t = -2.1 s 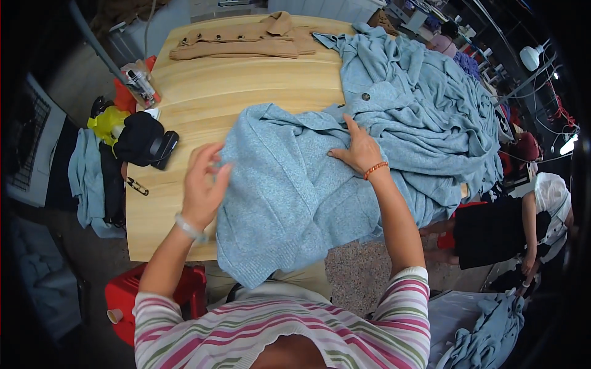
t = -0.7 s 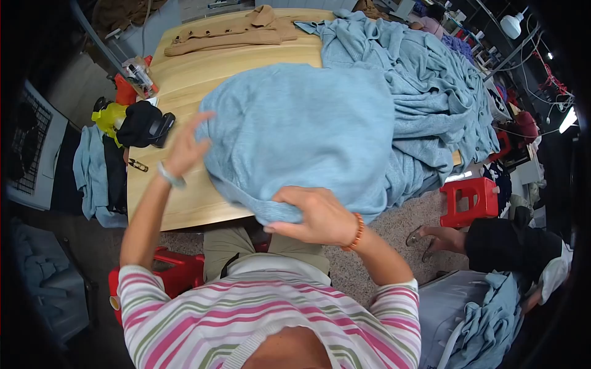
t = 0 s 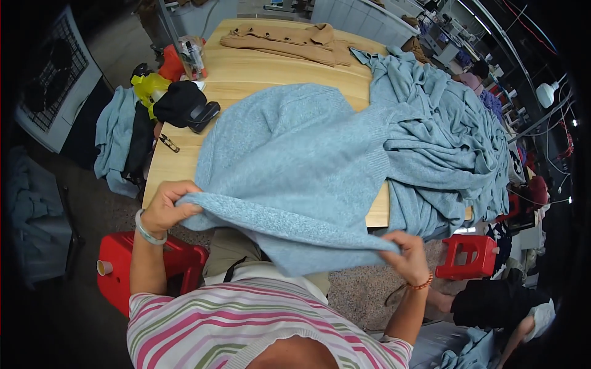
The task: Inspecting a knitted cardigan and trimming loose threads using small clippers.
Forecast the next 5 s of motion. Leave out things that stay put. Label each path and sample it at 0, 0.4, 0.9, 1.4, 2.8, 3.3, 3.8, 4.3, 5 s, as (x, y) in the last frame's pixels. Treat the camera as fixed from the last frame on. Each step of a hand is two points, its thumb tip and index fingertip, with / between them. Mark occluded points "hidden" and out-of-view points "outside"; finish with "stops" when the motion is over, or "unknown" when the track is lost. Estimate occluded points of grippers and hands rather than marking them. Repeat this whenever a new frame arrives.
light blue knitted cardigan: (291, 175) (284, 166) (287, 162) (273, 168) (275, 149) (295, 179) (276, 188) (273, 191) (275, 158)
left hand: (198, 207)/(201, 202) (273, 241)/(279, 205) (216, 219)/(214, 214) (196, 187)/(196, 193) (188, 163)/(191, 153) (208, 195)/(214, 187) (175, 200)/(177, 196) (190, 203)/(190, 181) (178, 182)/(179, 172)
right hand: (380, 251)/(383, 244) (310, 230)/(313, 211) (392, 204)/(393, 194) (346, 157)/(345, 146) (372, 94)/(372, 89) (362, 158)/(364, 152) (326, 152)/(329, 140) (305, 141)/(315, 136) (371, 98)/(372, 97)

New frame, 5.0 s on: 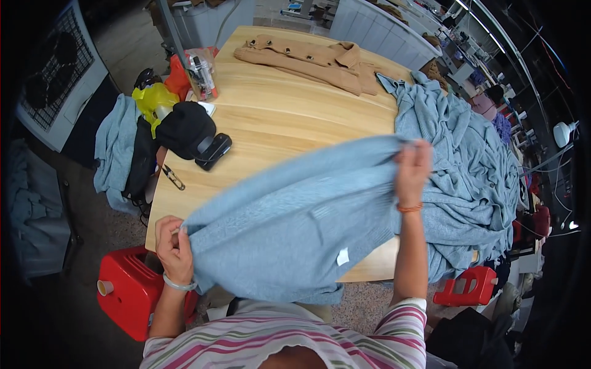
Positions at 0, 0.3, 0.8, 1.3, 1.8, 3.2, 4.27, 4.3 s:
light blue knitted cardigan: (295, 221) (309, 242) (302, 245) (302, 238) (314, 239) (312, 231) (314, 236) (315, 238)
left hand: (186, 232)/(186, 223) (234, 254)/(230, 246) (252, 265)/(250, 263) (264, 270)/(261, 266) (273, 279)/(273, 270) (291, 251)/(289, 251) (278, 256)/(278, 253) (276, 253)/(274, 250)
right hand: (403, 152)/(405, 150) (410, 219)/(415, 213) (408, 226)/(411, 220) (283, 268)/(278, 258) (285, 281)/(286, 276) (295, 266)/(298, 249) (295, 266)/(301, 261) (298, 268)/(304, 263)

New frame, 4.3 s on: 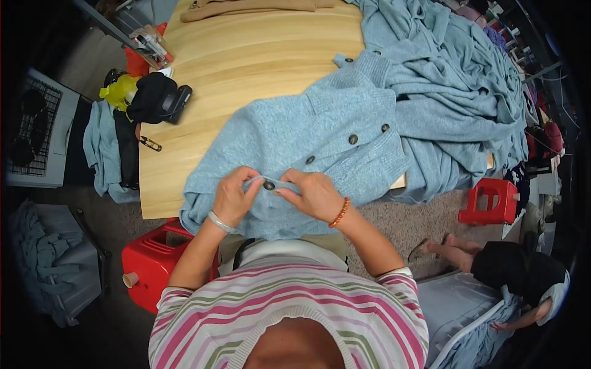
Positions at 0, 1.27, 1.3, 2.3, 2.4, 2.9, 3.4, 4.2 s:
left hand: (259, 182)/(256, 179) (311, 170)/(309, 167) (310, 172)/(309, 167) (296, 166)/(290, 161) (295, 164)/(292, 158) (349, 153)/(349, 146) (353, 155)/(347, 156) (334, 161)/(339, 159)
right hand: (285, 192)/(291, 185) (318, 175)/(317, 158) (319, 175)/(316, 158) (326, 175)/(333, 169) (346, 174)/(350, 170) (360, 171)/(359, 163) (358, 167)/(360, 153) (356, 167)/(352, 159)

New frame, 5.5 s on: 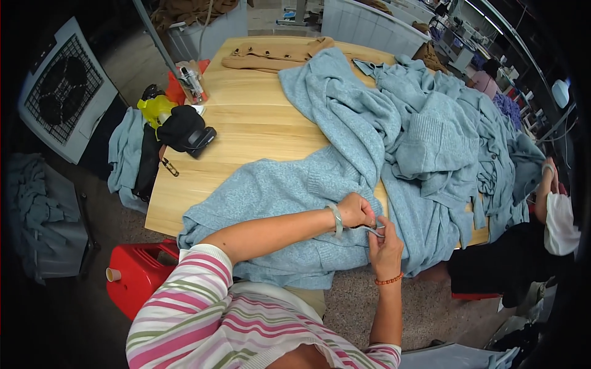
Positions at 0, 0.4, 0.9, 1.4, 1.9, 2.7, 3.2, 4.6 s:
light blue knitted cardigan: (282, 203) (281, 208) (280, 209) (295, 224) (296, 233) hidden hidden hidden
left hand: (372, 224)/(371, 221) (361, 236)/(365, 228) (358, 231)/(358, 228) (220, 226)/(208, 196) (217, 284)/(219, 264) (315, 294)/(327, 290) (331, 315)/(340, 309) (284, 224)/(285, 219)
right hand: (373, 233)/(377, 225) (371, 240)/(373, 228) (370, 239)/(367, 233) (406, 236)/(406, 232) (250, 269)/(239, 233) unknown

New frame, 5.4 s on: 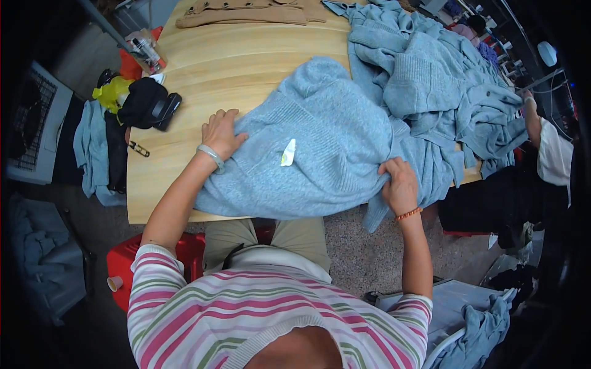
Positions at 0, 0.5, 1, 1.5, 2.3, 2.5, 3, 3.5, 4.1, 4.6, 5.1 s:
light blue knitted cardigan: (305, 148) (288, 124) (329, 152) (295, 159) (275, 132) (276, 140) (286, 141) (285, 115) (311, 158) (297, 161) (292, 162)
left hand: (245, 135)/(236, 115) (280, 182)/(287, 160) (247, 181)/(259, 166) (209, 191)/(201, 177) (194, 120)/(193, 104) (206, 155)/(206, 138) (227, 108)/(224, 91) (177, 72)/(174, 65) (202, 170)/(206, 154) (234, 189)/(235, 166) (231, 176)/(236, 164)
right hand: (392, 179)/(385, 172) (315, 170)/(309, 110) (505, 228)/(515, 215) (408, 143)/(412, 129) (336, 115)/(328, 99) (322, 135)/(323, 130) (336, 61)/(352, 57) (368, 17)/(368, 20) (394, 139)/(397, 133) (374, 162)/(382, 138) (431, 135)/(435, 128)

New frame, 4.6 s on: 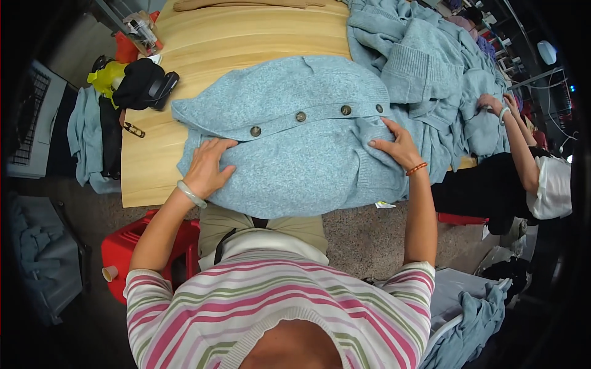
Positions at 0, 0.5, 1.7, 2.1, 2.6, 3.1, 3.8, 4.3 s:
light blue knitted cardigan: (295, 138) (292, 138) (298, 134) (295, 135) (303, 134) (304, 127) (299, 132) (289, 138)
left hand: (231, 167)/(232, 143) (228, 152)/(234, 140) (253, 166)/(250, 163) (254, 137)/(251, 125) (255, 134)/(253, 130) (265, 143)/(266, 141) (256, 149)/(258, 145) (255, 146)/(253, 143)
right hand: (372, 141)/(380, 118) (430, 116)/(433, 110) (273, 164)/(270, 158) (270, 165)/(269, 156) (268, 159)/(268, 152) (272, 157)/(272, 138) (279, 154)/(270, 144) (275, 155)/(278, 150)

